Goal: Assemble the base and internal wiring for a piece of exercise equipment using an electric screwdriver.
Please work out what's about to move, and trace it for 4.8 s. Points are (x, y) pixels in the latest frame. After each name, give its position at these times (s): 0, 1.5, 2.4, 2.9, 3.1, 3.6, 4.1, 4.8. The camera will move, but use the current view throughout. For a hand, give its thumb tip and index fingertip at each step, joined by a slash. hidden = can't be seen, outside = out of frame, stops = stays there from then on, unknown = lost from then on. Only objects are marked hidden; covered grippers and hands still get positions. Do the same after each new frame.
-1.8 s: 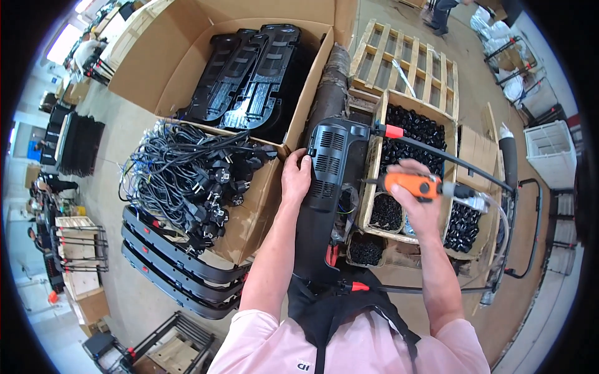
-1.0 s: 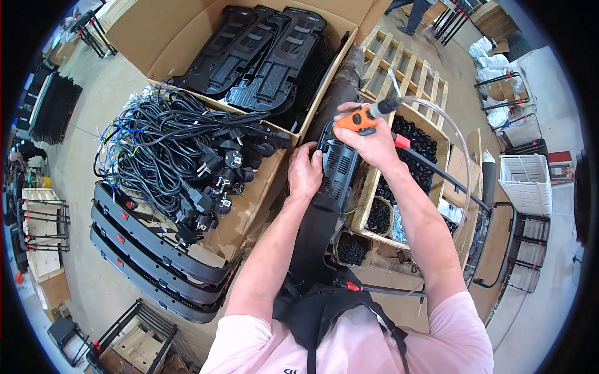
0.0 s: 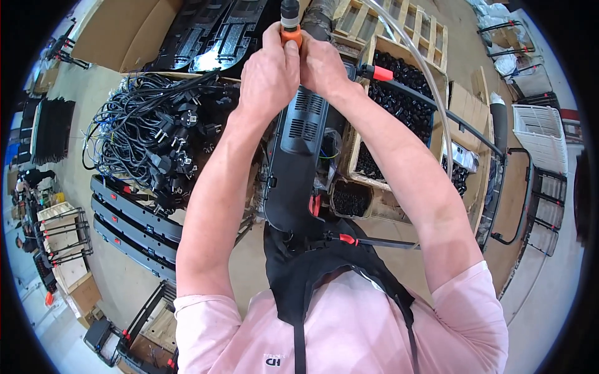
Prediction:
orange inline power screwdriver: (291, 34) (312, 53) (315, 62) (313, 68) (302, 75) (300, 67) (326, 50) (319, 49)
left hand: (296, 44)/(282, 27) (328, 75)/(320, 41) (281, 67)/(280, 48) (291, 117)/(286, 98) (292, 118)/(287, 98) (293, 113)/(287, 93) (301, 92)/(288, 83) (299, 92)/(290, 84)
right hand: (286, 55)/(291, 40) (295, 79)/(300, 61) (292, 78)/(300, 58) (293, 84)/(299, 62) (289, 91)/(291, 69) (287, 88)/(288, 65) (305, 65)/(311, 45) (300, 66)/(305, 46)

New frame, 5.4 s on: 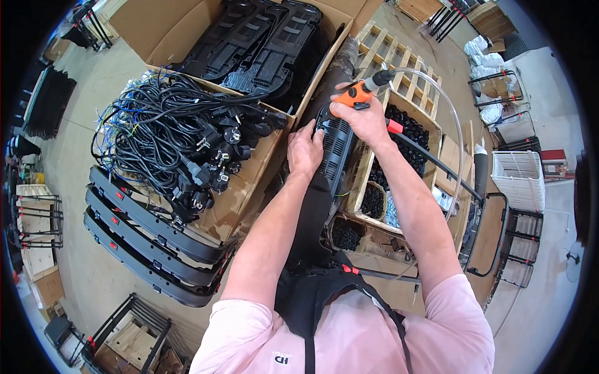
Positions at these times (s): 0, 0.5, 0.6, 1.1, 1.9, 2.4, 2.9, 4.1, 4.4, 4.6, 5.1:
orange inline power screwdriver: (354, 94) (352, 101) (371, 128) (443, 304) (380, 252) (378, 246) stops
black base frame with vented plastic cover: (324, 183) (324, 183) (324, 183) (324, 183) (330, 190) (317, 191) (320, 184) (153, 359) (181, 336) (171, 307) (149, 269)
right hand: (333, 106)/(339, 92) (332, 114)/(339, 96) (353, 129)/(363, 109) (437, 301)/(447, 291) (379, 249)/(374, 246) (383, 303)/(376, 300) (422, 144)/(424, 140) outside/(404, 366) (293, 335)/(290, 331) (260, 313)/(257, 307) (224, 292)/(223, 284)

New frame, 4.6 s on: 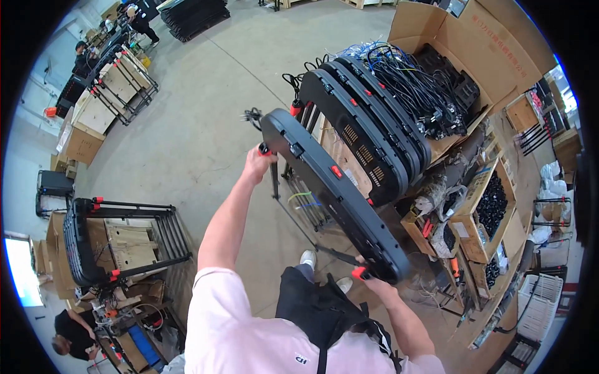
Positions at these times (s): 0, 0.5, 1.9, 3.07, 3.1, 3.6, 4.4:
black base frame with vented plastic cover: (332, 194) (333, 152) (344, 140) stops
bare black tube frame with red clips: (527, 308) (527, 308) (527, 308) (523, 305) (520, 311) (515, 301) (511, 253)
left hand: (276, 159)/(274, 151) (280, 122)/(282, 115) (360, 253)/(358, 257) (524, 307)/(520, 311) (523, 307)/(521, 311) (527, 256)/(525, 264) (461, 191)/(456, 194)
right hand: (360, 271)/(362, 264) (346, 231)/(350, 225) (426, 321)/(425, 319) (442, 344)/(439, 342) (443, 344)/(439, 341) (482, 341)/(479, 332) (493, 311)/(489, 309)

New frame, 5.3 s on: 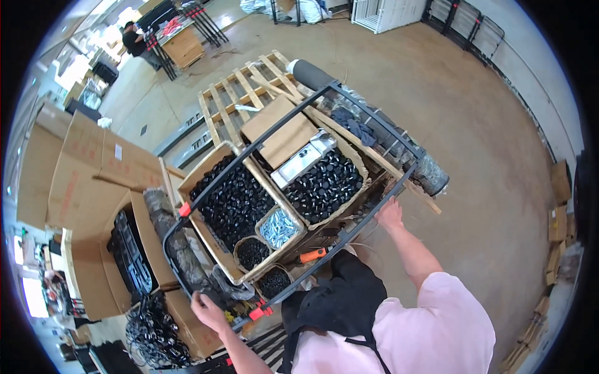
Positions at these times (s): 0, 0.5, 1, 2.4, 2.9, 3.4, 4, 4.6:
black pistol-grip air driver: hidden (391, 199) (451, 185) (454, 163) (454, 157) (409, 110) (338, 60) (336, 63)
left hand: (204, 295)/(198, 292) (315, 226)/(313, 214) (438, 151)/(437, 149) (454, 146)/(450, 147) (458, 141)/(452, 145) (401, 85)/(402, 93) (328, 47)/(333, 54) (325, 51)/(331, 57)
right hand: (377, 213)/(381, 206) (387, 212)/(389, 206) (451, 196)/(451, 194) (446, 173)/(447, 170) (449, 168)/(447, 164) (397, 113)/(404, 117) (335, 67)/(338, 70) (331, 69)/(334, 73)

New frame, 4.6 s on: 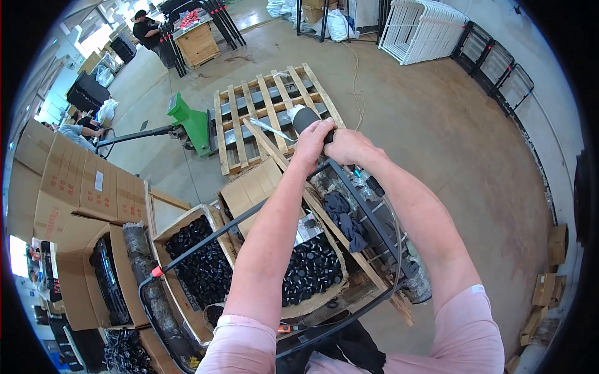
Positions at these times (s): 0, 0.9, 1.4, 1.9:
black pistol-grip air driver: (339, 145) (336, 138) (254, 286) (186, 310)
left hand: (330, 119)/(336, 127) (331, 116)/(321, 122) (239, 253)/(262, 263) (180, 298)/(187, 303)
right hand: (331, 150)/(335, 152) (334, 149)/(339, 151) (264, 303)/(262, 282) (200, 323)/(189, 307)

